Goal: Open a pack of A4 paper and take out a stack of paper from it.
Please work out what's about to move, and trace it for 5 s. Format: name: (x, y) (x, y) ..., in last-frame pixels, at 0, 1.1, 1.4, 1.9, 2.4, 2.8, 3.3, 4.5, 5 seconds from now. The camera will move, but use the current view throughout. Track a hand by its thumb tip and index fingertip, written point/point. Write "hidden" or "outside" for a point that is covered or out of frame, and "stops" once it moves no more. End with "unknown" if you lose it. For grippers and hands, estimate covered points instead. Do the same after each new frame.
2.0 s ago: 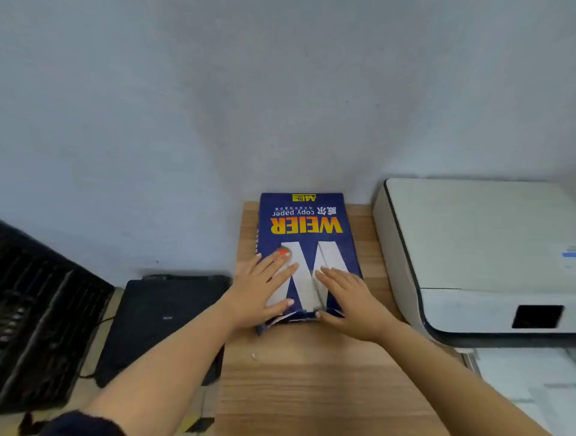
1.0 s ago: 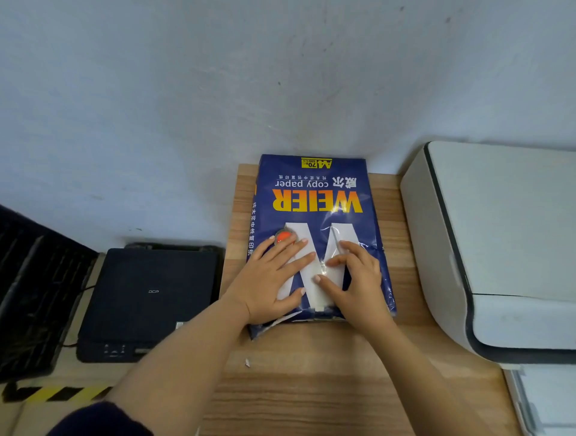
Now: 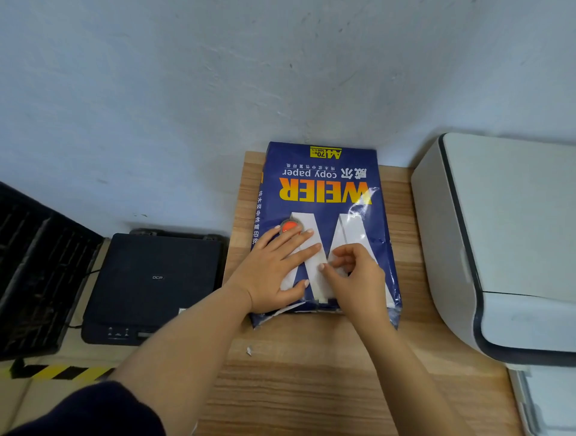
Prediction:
blue WEIER A4 paper pack: (324, 225) (322, 224) (322, 224) (323, 229) (323, 231) (326, 233) (328, 234) (327, 234) (330, 238)
stack of white A4 sheets: hidden hidden hidden hidden hidden hidden (332, 309) (327, 306) (336, 354)
left hand: (307, 277)/(318, 241) (305, 275)/(317, 240) (305, 275)/(317, 240) (306, 276)/(318, 240) (316, 309)/(318, 239) (325, 310)/(322, 240) (321, 285)/(324, 269) (318, 284)/(325, 264) (304, 379)/(328, 354)
right hand: (322, 262)/(332, 253) (330, 278)/(331, 278) (334, 303)/(334, 298) (344, 350)/(343, 346) (353, 310)/(353, 288) (358, 310)/(357, 306) (358, 297)/(359, 292) (349, 304)/(345, 297) (363, 386)/(361, 383)

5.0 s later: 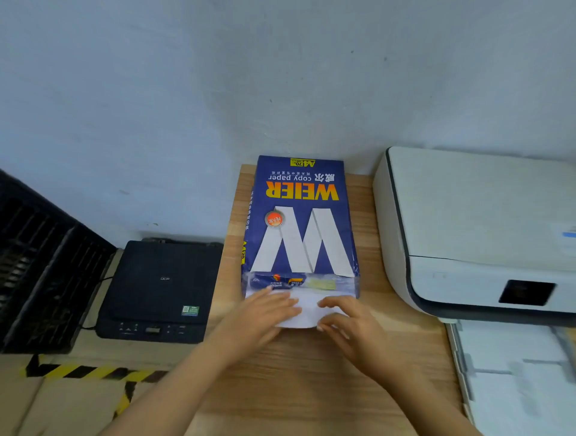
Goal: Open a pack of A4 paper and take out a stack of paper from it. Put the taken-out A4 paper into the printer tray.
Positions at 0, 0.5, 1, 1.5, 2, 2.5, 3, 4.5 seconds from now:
stack of white A4 sheets: (302, 304) (307, 342) (318, 388) outside hidden hidden outside outside
left hand: (279, 325)/(298, 308) (289, 406)/(310, 388) outside/(317, 426) outside unknown
right hand: (321, 325)/(322, 327) (339, 398)/(338, 395) outside/(336, 411) outside unknown

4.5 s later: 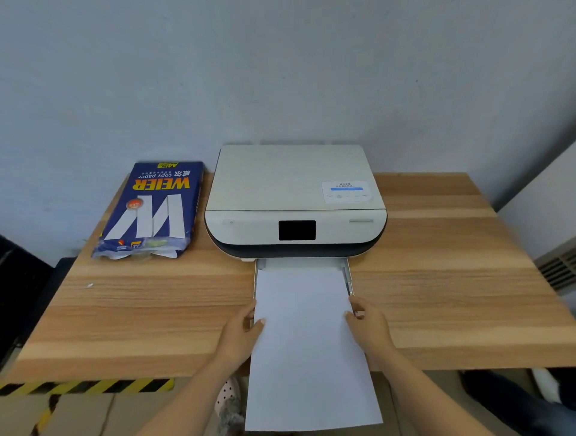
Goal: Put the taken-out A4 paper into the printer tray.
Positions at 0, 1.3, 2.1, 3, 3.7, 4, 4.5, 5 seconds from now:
stack of white A4 sheets: (308, 337) (310, 321) (306, 312) (307, 305) (304, 298) stops
left hand: (264, 320)/(264, 304) (264, 307)/(266, 285) (268, 307)/(261, 284) (264, 321)/(259, 296) (267, 318)/(262, 295) (267, 327)/(262, 303) (273, 333)/(264, 300) (266, 313)/(254, 289)
right hand: (348, 315)/(347, 300) (354, 299)/(345, 287) (350, 304)/(347, 280) (357, 320)/(351, 299) (348, 319)/(345, 297) (348, 325)/(346, 306) (341, 332)/(346, 305) (346, 321)/(355, 295)

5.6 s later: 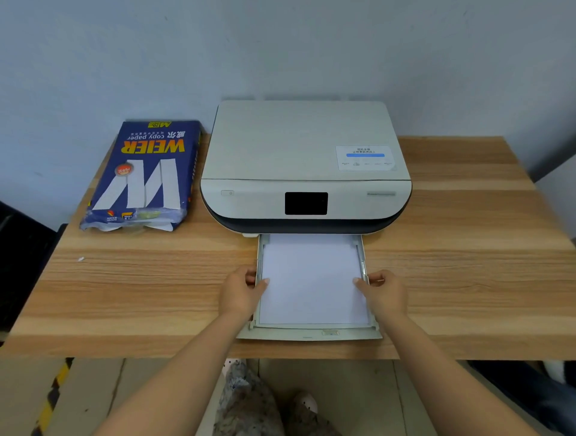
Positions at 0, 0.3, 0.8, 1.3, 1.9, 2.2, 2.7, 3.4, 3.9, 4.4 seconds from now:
left hand: (267, 279)/(258, 272) (273, 275)/(259, 272) (261, 274)/(257, 271) (263, 279)/(257, 260) (266, 282)/(258, 260) (269, 287)/(260, 261) (270, 288)/(260, 261) (261, 272)/(258, 251) (260, 274)/(261, 254) (259, 280)/(264, 257)
right hand: (356, 278)/(365, 280) (354, 278)/(365, 282) (362, 280)/(363, 282) (361, 284)/(367, 265) (355, 287)/(368, 266) (355, 288)/(368, 265) (354, 288)/(367, 264) (362, 272)/(365, 268) (358, 283)/(364, 262) (352, 289)/(363, 261)

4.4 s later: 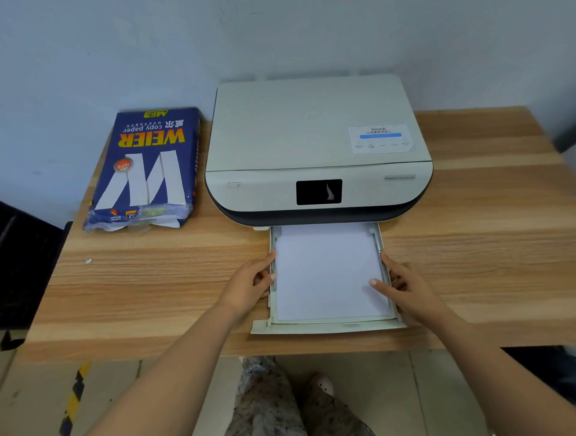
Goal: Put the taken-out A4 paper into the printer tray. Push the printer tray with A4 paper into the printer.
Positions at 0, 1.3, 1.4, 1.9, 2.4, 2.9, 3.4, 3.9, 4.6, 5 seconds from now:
stack of white A4 sheets: (328, 270) (332, 271) (331, 271) (330, 265) (328, 255) (327, 246) (327, 242) (326, 238) (324, 230) (324, 229)
white printer paper tray: (328, 278) (332, 279) (331, 279) (330, 272) (330, 262) (328, 252) (327, 248) (327, 242) (323, 233) (322, 232)
left hand: (274, 274)/(277, 250) (307, 341)/(274, 266) (306, 342)/(275, 266) (301, 321)/(272, 261) (299, 302)/(277, 245) (295, 282)/(283, 241) (288, 270)/(277, 238) (296, 279)/(285, 245) (299, 267)/(290, 235) (301, 275)/(289, 243)
right hand: (372, 280)/(381, 250) (369, 331)/(387, 263) (371, 339)/(387, 264) (370, 320)/(386, 256) (366, 298)/(374, 252) (363, 277)/(371, 252) (366, 269)/(371, 242) (365, 273)/(368, 249) (344, 266)/(351, 231) (352, 272)/(358, 242)

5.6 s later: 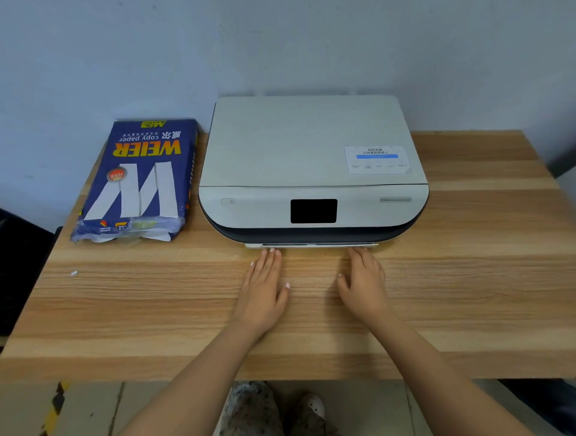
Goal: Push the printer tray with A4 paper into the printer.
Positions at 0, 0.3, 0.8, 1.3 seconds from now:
left hand: (288, 278)/(276, 247) (289, 276)/(274, 245) (299, 269)/(270, 243) (298, 268)/(272, 243)

